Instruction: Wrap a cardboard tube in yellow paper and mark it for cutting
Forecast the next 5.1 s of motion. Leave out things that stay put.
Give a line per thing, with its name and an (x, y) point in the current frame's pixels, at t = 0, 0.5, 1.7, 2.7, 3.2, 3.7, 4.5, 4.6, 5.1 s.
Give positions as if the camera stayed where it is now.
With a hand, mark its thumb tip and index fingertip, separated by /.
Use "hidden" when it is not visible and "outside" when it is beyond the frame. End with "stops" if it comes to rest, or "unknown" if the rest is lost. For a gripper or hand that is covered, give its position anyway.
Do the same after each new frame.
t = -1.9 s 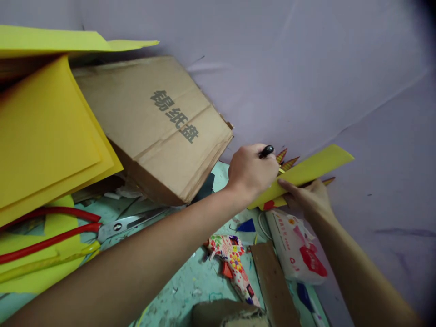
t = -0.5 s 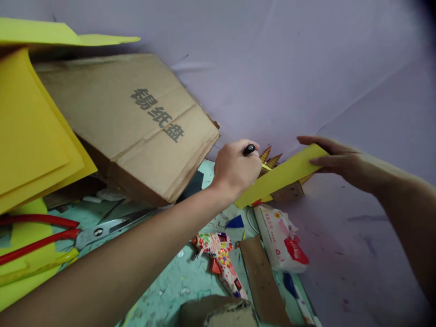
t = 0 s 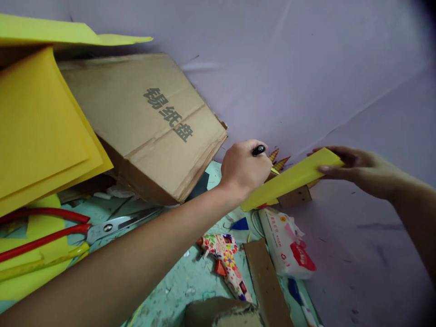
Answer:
yellow paper-wrapped tube: (292, 180) (293, 178) (290, 176) (290, 176) (291, 177) (287, 177) (388, 245) (377, 256) hidden
black marker pen: (259, 151) (259, 151) (238, 177) (238, 176) (250, 180) (243, 174) (193, 272) (177, 275) hidden
left hand: (261, 156)/(270, 154) (261, 158)/(270, 156) (241, 170)/(242, 176) (244, 169)/(246, 176) (250, 166)/(250, 177) (248, 169)/(248, 180) (200, 311)/(216, 289) outside/(195, 299) unknown
right hand: (315, 168)/(310, 152) (311, 166)/(313, 150) (306, 168)/(310, 150) stops

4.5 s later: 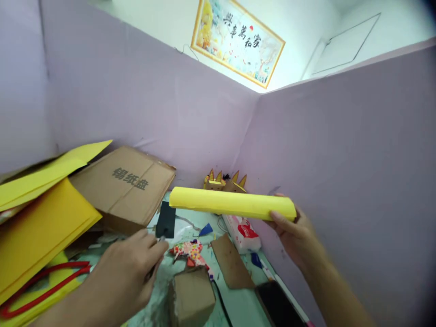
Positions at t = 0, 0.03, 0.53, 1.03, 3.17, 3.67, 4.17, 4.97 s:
yellow paper-wrapped tube: (233, 203) (229, 209) (145, 297) outside hidden hidden outside (158, 299)
black marker pen: (157, 254) (149, 261) outside (103, 298) stops
floral-patterned glue gun: (192, 253) (192, 253) (192, 253) (192, 253) (195, 257) (201, 236) (205, 231) (206, 234)
left hand: (156, 260)/(168, 257) (143, 276)/(160, 268) outside/(94, 315) outside unknown
right hand: (271, 211)/(275, 198) (268, 219)/(272, 205) (218, 320)/(224, 272) outside/(201, 318) (214, 273)/(216, 268) (210, 251)/(213, 249) (214, 245)/(212, 243) (213, 290)/(211, 261)

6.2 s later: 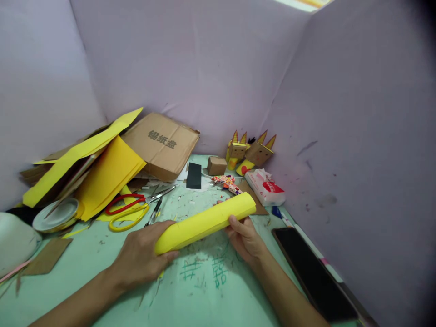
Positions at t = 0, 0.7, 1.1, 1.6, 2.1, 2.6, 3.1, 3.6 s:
yellow paper-wrapped tube: (206, 223) (203, 224) (203, 225) (204, 225) (206, 220) (212, 213) (208, 220) (209, 221)
left hand: (172, 250)/(175, 225) (174, 248)/(176, 224) (174, 248)/(175, 223) (173, 248)/(175, 223) (170, 242)/(172, 218) (159, 223)/(154, 202) (165, 229)/(167, 218) (167, 234)/(168, 221)
right hand: (230, 215)/(226, 198) (228, 217)/(225, 198) (227, 218)/(225, 201) (227, 218)/(225, 199) (229, 215)/(227, 203) (237, 212)/(237, 200) (235, 222)/(233, 202) (237, 219)/(234, 199)

